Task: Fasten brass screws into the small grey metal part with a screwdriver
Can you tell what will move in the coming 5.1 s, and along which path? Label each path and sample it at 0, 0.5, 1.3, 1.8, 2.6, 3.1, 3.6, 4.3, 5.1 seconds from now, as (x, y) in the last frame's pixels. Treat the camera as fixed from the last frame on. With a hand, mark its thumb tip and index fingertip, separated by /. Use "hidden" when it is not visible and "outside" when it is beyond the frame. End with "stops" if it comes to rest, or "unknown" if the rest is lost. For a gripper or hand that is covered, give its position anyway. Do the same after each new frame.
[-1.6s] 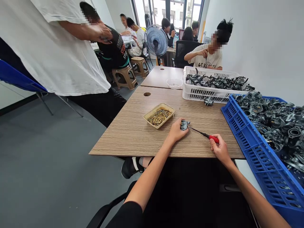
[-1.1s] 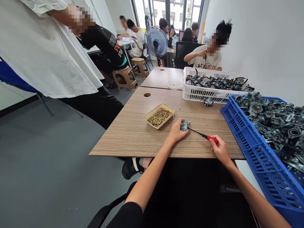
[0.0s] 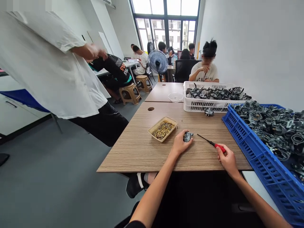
red-handled screwdriver: (214, 144) (211, 139) stops
small grey metal part: (188, 137) (186, 140) (214, 155) hidden hidden hidden hidden hidden hidden
small grey metal part: hidden hidden hidden hidden hidden hidden outside (217, 148) (198, 142)
left hand: (192, 138)/(190, 132) (185, 133)/(185, 131) (178, 132)/(180, 134) unknown
right hand: (216, 147)/(215, 147) (197, 145)/(199, 133) (207, 163)/(211, 149) unknown

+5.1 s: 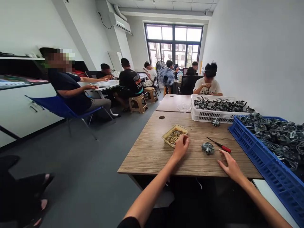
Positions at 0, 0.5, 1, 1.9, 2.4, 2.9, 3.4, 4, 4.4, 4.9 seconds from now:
left hand: (188, 139)/(189, 139) (169, 137)/(171, 137) (171, 142)/(172, 140) (170, 141)/(172, 141) (171, 139)/(172, 139) (171, 139)/(173, 140) (169, 139)/(171, 140) (170, 142)/(170, 142) (172, 140)/(172, 142) (207, 143)/(207, 145)
right hand: (218, 159)/(217, 150) (228, 164)/(224, 158) (228, 164)/(223, 159) stops

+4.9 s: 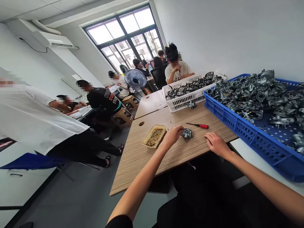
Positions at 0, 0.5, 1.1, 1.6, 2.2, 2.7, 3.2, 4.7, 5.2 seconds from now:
left hand: (182, 130)/(184, 131) (184, 130)/(187, 132) (186, 130)/(188, 131) (187, 132)/(187, 132) (189, 137)/(186, 131) (189, 138)/(185, 132) (187, 137)/(185, 133) stops
right hand: (207, 139)/(202, 137) (207, 139)/(202, 138) (207, 140)/(202, 138) (207, 140)/(203, 138) (207, 140)/(203, 138) (207, 140)/(203, 138) (207, 139)/(202, 138) (206, 124)/(205, 124) (205, 127)/(202, 125)

